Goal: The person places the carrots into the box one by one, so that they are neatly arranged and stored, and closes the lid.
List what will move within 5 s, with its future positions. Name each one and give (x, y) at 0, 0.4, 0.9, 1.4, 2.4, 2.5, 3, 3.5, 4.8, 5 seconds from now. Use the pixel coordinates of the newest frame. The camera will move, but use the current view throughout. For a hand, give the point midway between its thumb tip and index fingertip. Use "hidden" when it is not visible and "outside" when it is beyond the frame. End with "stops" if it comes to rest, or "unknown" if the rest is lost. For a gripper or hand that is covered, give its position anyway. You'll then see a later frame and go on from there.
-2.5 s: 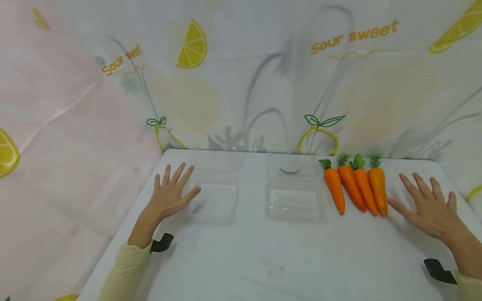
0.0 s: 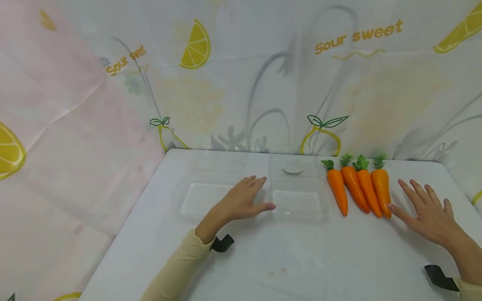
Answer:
orange carrot with feathery leaves: (382, 190) (382, 190) (382, 190) (382, 190) (382, 189) (382, 189) (384, 189) (392, 192) (368, 181) (355, 180)

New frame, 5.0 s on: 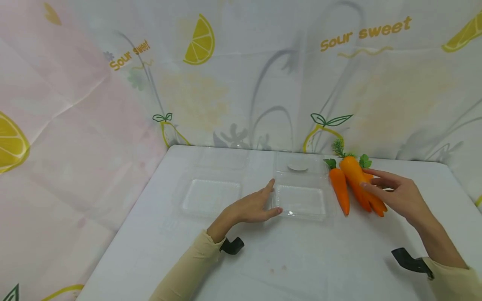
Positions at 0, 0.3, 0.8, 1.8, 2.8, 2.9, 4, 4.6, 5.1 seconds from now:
orange carrot with feathery leaves: (359, 179) (343, 179) (320, 182) (298, 196) (297, 204) stops
right hand: (362, 178) (344, 178) (320, 182) (299, 198) (295, 206) (295, 206) (296, 200) (313, 190) (340, 187)

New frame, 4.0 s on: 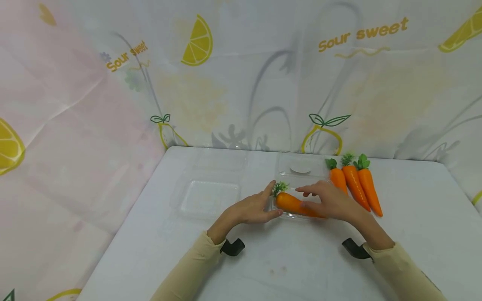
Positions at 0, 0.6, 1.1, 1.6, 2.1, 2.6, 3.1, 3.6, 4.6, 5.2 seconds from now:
orange carrot with broad leaves: (368, 189) (368, 189) (368, 189) (368, 189) (368, 190) (370, 189) (372, 188) (372, 186) (363, 180) (341, 179)
right hand: (295, 200) (312, 190) (339, 187) (356, 182) (364, 181) (366, 183) (367, 183) (368, 183) (359, 174) (339, 176)

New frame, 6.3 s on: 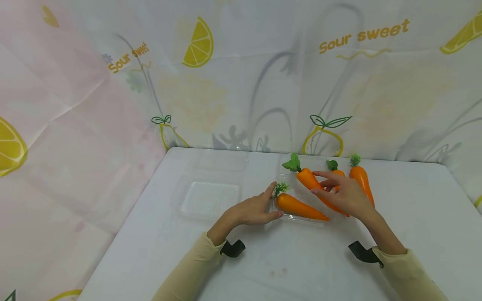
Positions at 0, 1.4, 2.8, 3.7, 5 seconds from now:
orange carrot with broad leaves: (316, 186) (301, 194) stops
right hand: (310, 185) (294, 194) (323, 173) (327, 175) (333, 178)

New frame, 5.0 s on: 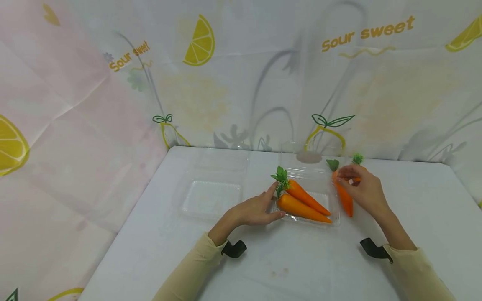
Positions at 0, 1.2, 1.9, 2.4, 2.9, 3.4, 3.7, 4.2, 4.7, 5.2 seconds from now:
orange carrot with feathery leaves: (300, 208) (300, 208) (300, 208) (300, 208) (298, 211) (298, 209) (298, 209) (298, 206) (296, 195) (296, 176)
orange carrot with broad leaves: (305, 196) (305, 196) (305, 196) (305, 196) (303, 201) (303, 199) (303, 199) (303, 197) (302, 186) (301, 169)
clear plastic box with oval label: (306, 199) (306, 198) (305, 201) (304, 202) (304, 201) (304, 201) (304, 201) (304, 198) (303, 187) (301, 171)
right hand: (336, 178) (337, 192) (336, 200) (337, 203) (335, 208) (333, 214) (332, 223) (330, 223) (324, 206) (322, 183)

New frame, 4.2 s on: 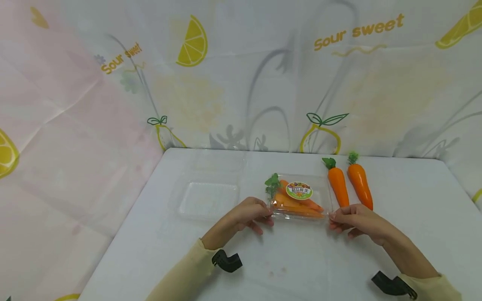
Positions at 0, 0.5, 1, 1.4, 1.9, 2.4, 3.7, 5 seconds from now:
orange carrot with feathery leaves: (294, 205) (292, 194) (292, 175) (294, 168) stops
orange carrot with broad leaves: (298, 196) (297, 185) (296, 168) (298, 160) stops
clear plastic box with oval label: (300, 197) (298, 186) (297, 170) (298, 163) stops
left hand: (269, 216) (269, 208) (270, 213) (271, 215) (266, 211) (249, 191) (174, 171) (178, 185)
right hand: (326, 221) (320, 204) (318, 182) (317, 174) (321, 176) (328, 179) (330, 187) (335, 193)

